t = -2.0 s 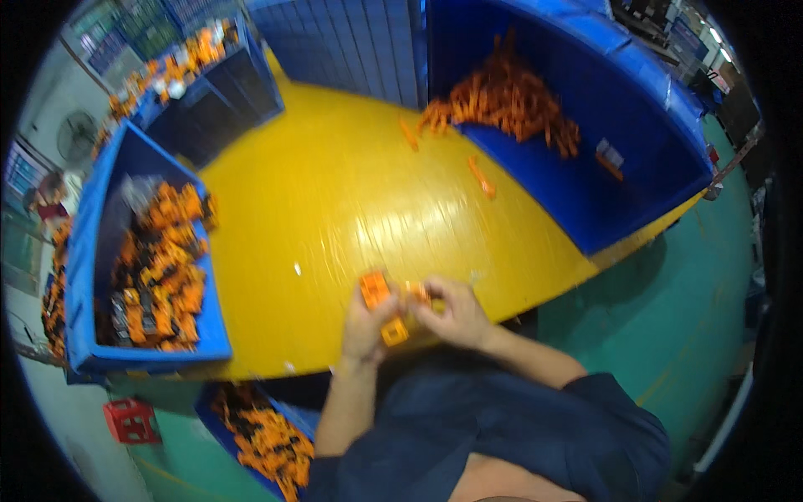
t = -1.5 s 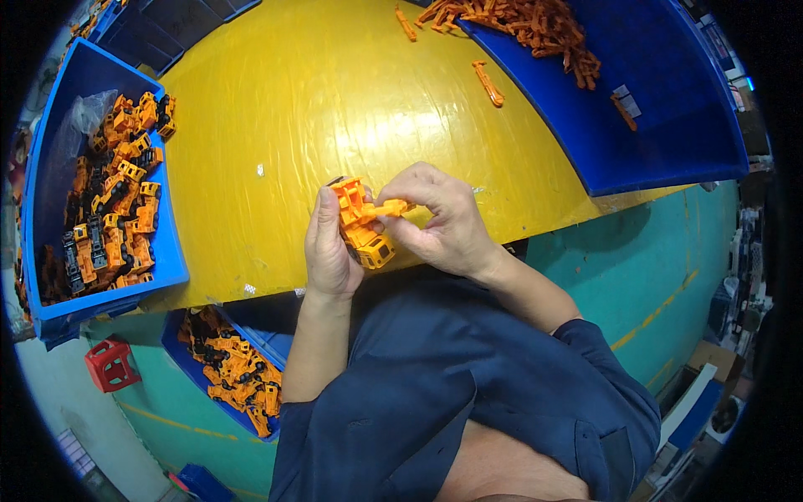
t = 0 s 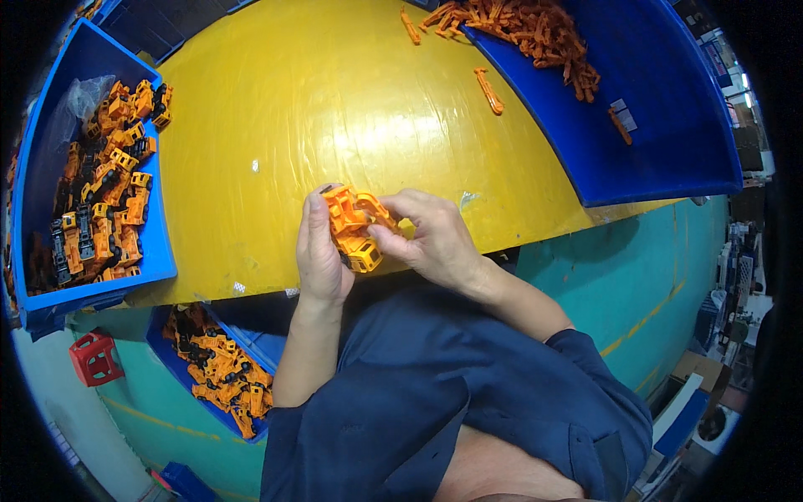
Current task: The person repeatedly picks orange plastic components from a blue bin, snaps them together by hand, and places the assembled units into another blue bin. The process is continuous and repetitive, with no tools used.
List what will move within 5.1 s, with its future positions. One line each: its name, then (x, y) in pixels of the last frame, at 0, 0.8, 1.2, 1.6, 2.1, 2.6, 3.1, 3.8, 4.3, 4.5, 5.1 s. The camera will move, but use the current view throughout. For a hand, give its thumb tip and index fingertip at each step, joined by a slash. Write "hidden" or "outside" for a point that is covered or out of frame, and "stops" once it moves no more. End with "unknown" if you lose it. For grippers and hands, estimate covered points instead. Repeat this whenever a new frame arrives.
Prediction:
orange toy truck body: (350, 230) (353, 228) (352, 227) (355, 229) (264, 314) hidden hidden hidden hidden hidden hidden
orange plastic boom arm: (379, 213) (382, 224) (368, 218) (365, 220) (280, 314) hidden hidden hidden hidden hidden hidden
orange toy truck body: (137, 200) (137, 200) (137, 200) (137, 200) (137, 200) (137, 200) (128, 226) (286, 206) (375, 218) (371, 218) (378, 226)
orange plastic boom arm: (489, 92) (489, 92) (489, 92) (489, 92) (489, 92) (489, 92) (489, 92) (422, 141) (402, 200) (406, 186) (419, 182)
left hand: (308, 197)/(338, 186) (314, 201)/(342, 183) (317, 202)/(332, 183) (326, 202)/(346, 193) (264, 306)/(250, 279) (164, 202)/(150, 192) (127, 230)/(120, 233) (289, 222)/(261, 201) (379, 198)/(376, 188) (379, 198)/(377, 191) (350, 191)/(360, 183)
right hand: (374, 232)/(374, 207) (384, 239)/(393, 233) (368, 235)/(389, 234) (366, 237)/(386, 232) (398, 211)/(392, 178) (418, 221)/(418, 197) (485, 145)/(490, 128) (421, 134)/(409, 130) (395, 209)/(396, 193) (396, 199)/(392, 192) (401, 193)/(400, 200)

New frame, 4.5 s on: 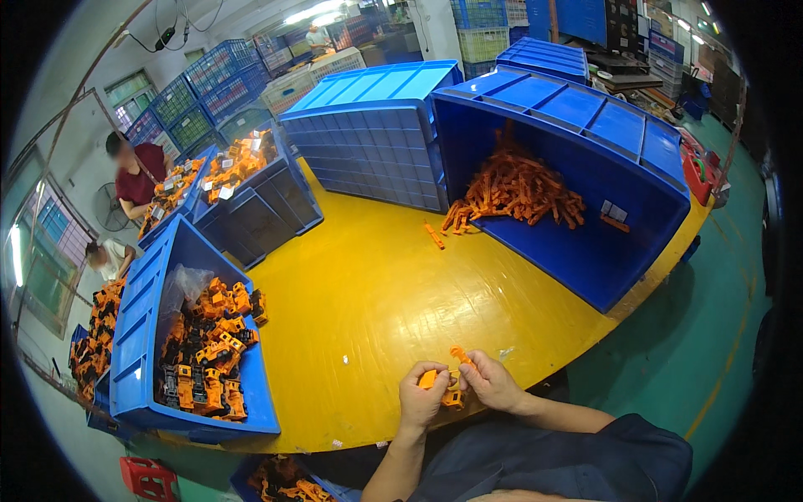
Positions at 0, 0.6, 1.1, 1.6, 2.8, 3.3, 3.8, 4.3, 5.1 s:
orange toy truck body: (440, 385) (445, 390) (414, 389) (412, 390) (419, 394) (398, 407) hidden hidden hidden
orange plastic boom arm: (463, 360) (469, 357) (423, 373) (417, 395) (422, 388) (409, 408) hidden hidden hidden
orange toy truck body: (258, 306) (258, 306) (258, 306) (258, 306) (258, 306) (258, 306) (258, 306) (252, 314) (392, 364)
orange plastic boom arm: (434, 235) (434, 235) (434, 235) (434, 235) (434, 235) (434, 235) (434, 235) (434, 235) (430, 351)
left hand: (446, 371)/(445, 367) (425, 370)/(432, 363) (376, 366)/(406, 358) (377, 369)/(407, 359) (394, 375)/(415, 370) (405, 388)/(390, 373) (303, 429)/(283, 417) (260, 323)/(243, 316) (397, 379)/(382, 367)
right hand: (459, 371)/(456, 366) (462, 366)/(462, 371) (433, 381)/(430, 370) (435, 393)/(431, 382) (433, 397)/(449, 393) (425, 396)/(422, 362) (448, 377)/(449, 363) (495, 375)/(494, 364) (447, 354)/(444, 342)

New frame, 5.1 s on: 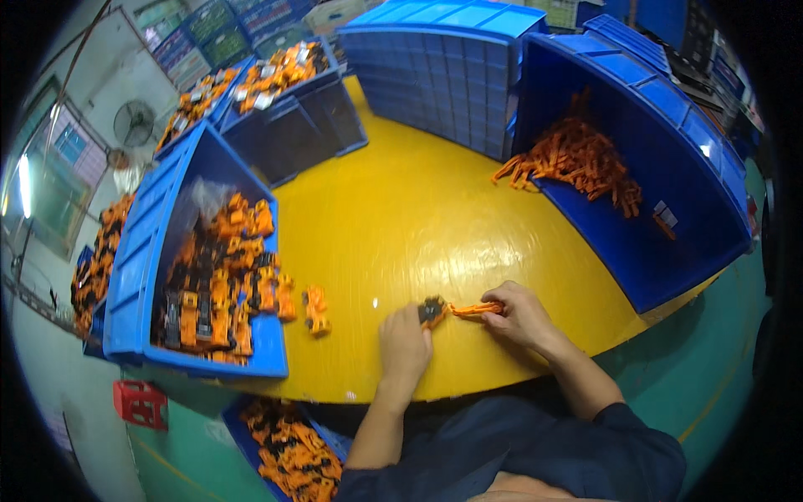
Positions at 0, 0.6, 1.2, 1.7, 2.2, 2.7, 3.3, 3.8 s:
orange toy truck body: (430, 312) (426, 319) (426, 319) (426, 313) (443, 329) (449, 333) (452, 337) (458, 344)
orange plastic boom arm: (477, 309) (493, 349) (489, 340) (503, 342) (494, 328) (477, 350) (487, 337) (488, 341)
left hand: (427, 330)/(416, 313) (471, 342)/(467, 340) (456, 332)/(456, 329) (427, 324)/(416, 309) (420, 324)/(449, 310) (430, 329)/(451, 313) (444, 341)/(449, 321) (438, 325)/(449, 314)
right hand: (486, 315)/(486, 302) (484, 357)/(485, 335) (485, 355)/(478, 334) (486, 348)/(483, 344) (472, 337)/(481, 330) (473, 350)/(472, 339) (475, 349)/(485, 344) (474, 349)/(480, 343)

